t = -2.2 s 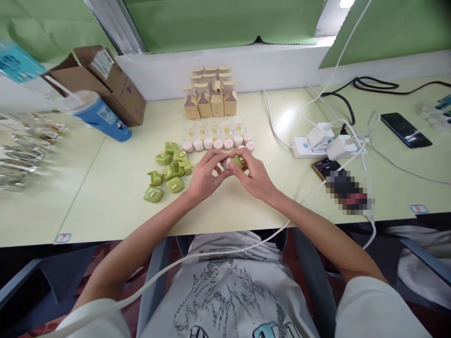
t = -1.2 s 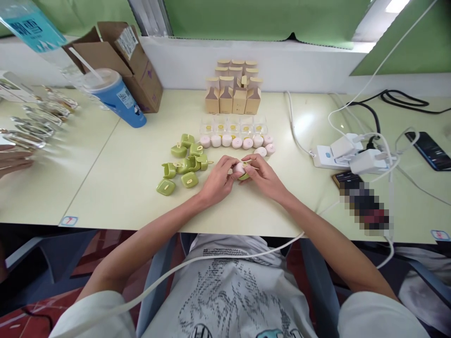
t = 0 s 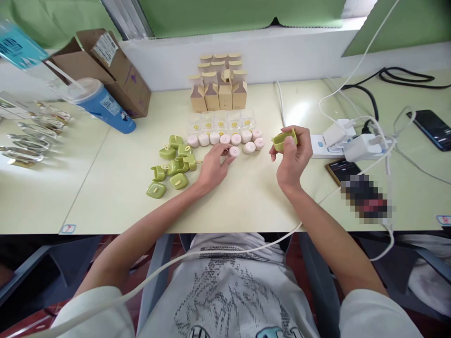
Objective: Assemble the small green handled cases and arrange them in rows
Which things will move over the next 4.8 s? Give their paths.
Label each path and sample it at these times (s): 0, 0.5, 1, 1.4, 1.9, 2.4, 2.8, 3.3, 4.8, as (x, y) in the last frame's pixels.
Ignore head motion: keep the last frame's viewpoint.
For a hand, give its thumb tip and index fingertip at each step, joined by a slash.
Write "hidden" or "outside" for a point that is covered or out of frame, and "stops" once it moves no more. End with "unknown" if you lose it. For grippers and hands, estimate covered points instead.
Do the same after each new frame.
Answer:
small green case: (284, 142) (271, 142) (263, 138) (241, 153) (234, 163) (237, 158) (220, 178) (218, 189) (218, 189)
small green case: (179, 181) (179, 181) (179, 181) (179, 181) (179, 181) hidden hidden hidden (233, 173)
small cream handle piece: hidden hidden hidden hidden (228, 164) (228, 153) (219, 143) (260, 150) hidden
left hand: (233, 154)/(231, 149) (231, 152)/(233, 146) (234, 154)/(235, 145) (236, 156)/(235, 153) (231, 162)/(231, 165) (220, 155)/(221, 155) (217, 146)/(216, 143) (211, 169)/(212, 161) (246, 195)/(239, 162)
right hand: (283, 135)/(276, 136) (270, 138)/(265, 136) (255, 141)/(269, 126) (237, 165)/(242, 145) (230, 179)/(234, 156) (234, 168)/(239, 150) (221, 190)/(220, 176) (262, 152)/(262, 154) (240, 180)/(241, 159)

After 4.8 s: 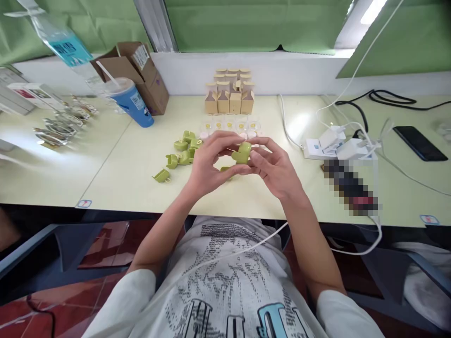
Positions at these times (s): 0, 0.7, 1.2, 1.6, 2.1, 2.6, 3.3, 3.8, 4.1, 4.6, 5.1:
small green case: (242, 153) (242, 140) (241, 141) (236, 139) (242, 148) (238, 149) (216, 168) stops
small green case: (183, 158) (183, 158) (183, 158) (183, 158) (183, 158) (183, 158) (183, 158) (200, 155) (212, 153) (238, 148) (238, 148)
small cream handle piece: hidden hidden hidden (249, 148) (249, 150) (249, 152) (284, 167) hidden hidden hidden hidden
left hand: (253, 168)/(249, 142) (252, 164)/(251, 135) (251, 163)/(251, 136) (244, 155)/(244, 131) (245, 161)/(249, 140) (238, 159)/(242, 141) (214, 176)/(219, 168) (191, 158)/(189, 158) (189, 149)/(190, 153) (230, 152)/(233, 160) (236, 151)/(237, 158)
right hand: (249, 152)/(250, 144) (251, 146)/(256, 141) (247, 148)/(253, 141) (253, 142)/(248, 146) (244, 153)/(240, 160) (255, 152)/(254, 154) (289, 166)/(292, 162) (267, 160)/(270, 163) (263, 155)/(265, 160) (241, 150)/(236, 133) (237, 158)/(237, 142)

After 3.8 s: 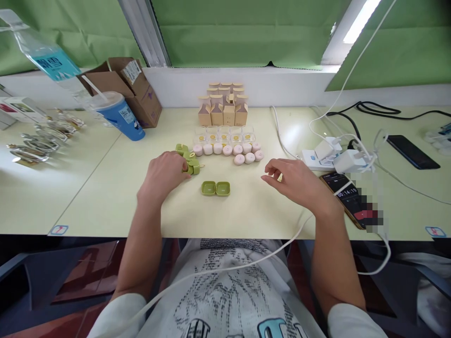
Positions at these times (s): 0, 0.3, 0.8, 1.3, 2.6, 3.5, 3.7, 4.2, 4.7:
small green case: (196, 170) (209, 168) (235, 164) (233, 165) (233, 168) (239, 187) stops
small cream handle piece: hidden hidden hidden hidden (225, 167) (225, 154) (234, 159) (293, 173) (291, 177)
left hand: (184, 174)/(183, 174) (182, 165)/(183, 169) (226, 171)/(230, 178) (232, 168)/(233, 176) (227, 170)/(231, 173) (220, 154)/(223, 154) (229, 159)/(233, 160) (202, 157)/(207, 149) (162, 186)/(142, 172)
right hand: (265, 176)/(268, 178) (261, 171)/(263, 176) (237, 170)/(232, 149) (234, 178)/(233, 160) (231, 178)/(231, 167) (243, 196)/(243, 187) (236, 180)/(238, 164) (293, 174)/(286, 173) (308, 182)/(290, 180)

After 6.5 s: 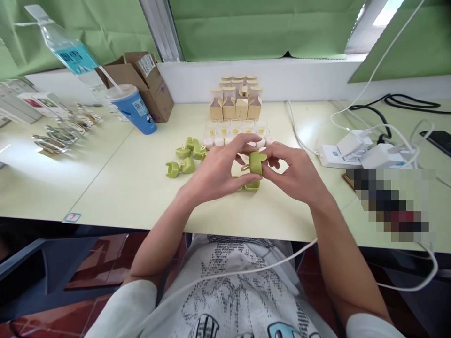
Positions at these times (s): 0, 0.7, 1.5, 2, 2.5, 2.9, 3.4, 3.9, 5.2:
small green case: (256, 163) (238, 156) (225, 163) (220, 167) stops
small green case: (208, 156) (208, 156) (208, 156) (208, 156) (208, 156) (208, 156) (204, 152) (253, 135) (249, 154)
small cream handle piece: (245, 168) (294, 163) (305, 159) (292, 170) stops
small cream handle piece: hidden hidden hidden hidden hidden hidden hidden (257, 140) (260, 154)
left hand: (266, 179)/(262, 142) (234, 161)/(246, 153) (221, 167)/(221, 172) (215, 169)/(218, 175) unknown
right hand: (259, 165)/(257, 171) (301, 161)/(299, 165) (310, 159)/(303, 159) (292, 164)/(288, 166) (293, 162)/(287, 161) (295, 162)/(289, 160) (297, 152)/(289, 152) (274, 154)/(271, 140) (255, 155)/(259, 155)

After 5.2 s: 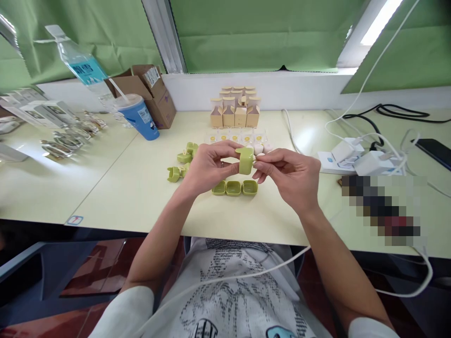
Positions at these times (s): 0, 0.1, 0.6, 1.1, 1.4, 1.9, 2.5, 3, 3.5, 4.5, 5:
small green case: (245, 161) (247, 161) (250, 160) (237, 166) (235, 170) (233, 174) stops
small green case: (192, 148) (192, 148) (192, 148) (192, 148) (192, 148) (192, 148) (192, 148) (192, 148) (182, 135) (246, 170) (245, 166)
small cream handle piece: (254, 161) (257, 160) (245, 161) (219, 146) (217, 150) (239, 152) (286, 170) (286, 175) stops
left hand: (258, 170)/(250, 166) (256, 170)/(251, 167) (242, 162)/(238, 164) (228, 144)/(218, 150) (230, 148)/(222, 153) (245, 156)/(241, 159) (180, 139)/(181, 142) (189, 150)/(193, 134) (189, 134)/(184, 128) (248, 181)/(245, 166) (249, 174)/(241, 160)
right hand: (251, 161)/(256, 161) (246, 167)/(251, 155) (244, 169)/(244, 142) (240, 173)/(236, 162) (238, 175)/(234, 166) (239, 152)/(242, 149) (294, 167)/(288, 169) (292, 147)/(288, 151) (275, 145)/(271, 149) (248, 170)/(244, 174) (251, 164)/(247, 169)

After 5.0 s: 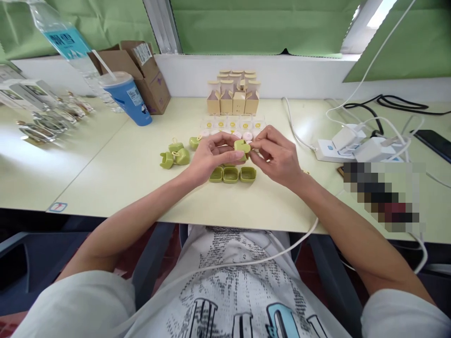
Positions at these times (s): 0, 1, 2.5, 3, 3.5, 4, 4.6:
small green case: (242, 148) (232, 140) (244, 161) (244, 160) (246, 160) (246, 160) hidden
small green case: (195, 143) (195, 143) (195, 143) (195, 143) (195, 144) (237, 135) (245, 155)
small cream handle piece: (252, 147) (267, 133) hidden hidden hidden hidden hidden
left hand: (246, 155)/(238, 143) (237, 147)/(228, 135) (231, 166)/(236, 160) (219, 172)/(224, 156) (200, 148)/(191, 130) (235, 131)/(232, 128) (248, 163)/(246, 152)
right hand: (249, 147)/(244, 153) (264, 136)/(263, 137) (248, 167)/(244, 169) (247, 161)/(245, 165) (251, 150)/(250, 157) (248, 147)/(241, 149) (250, 150)/(243, 157)

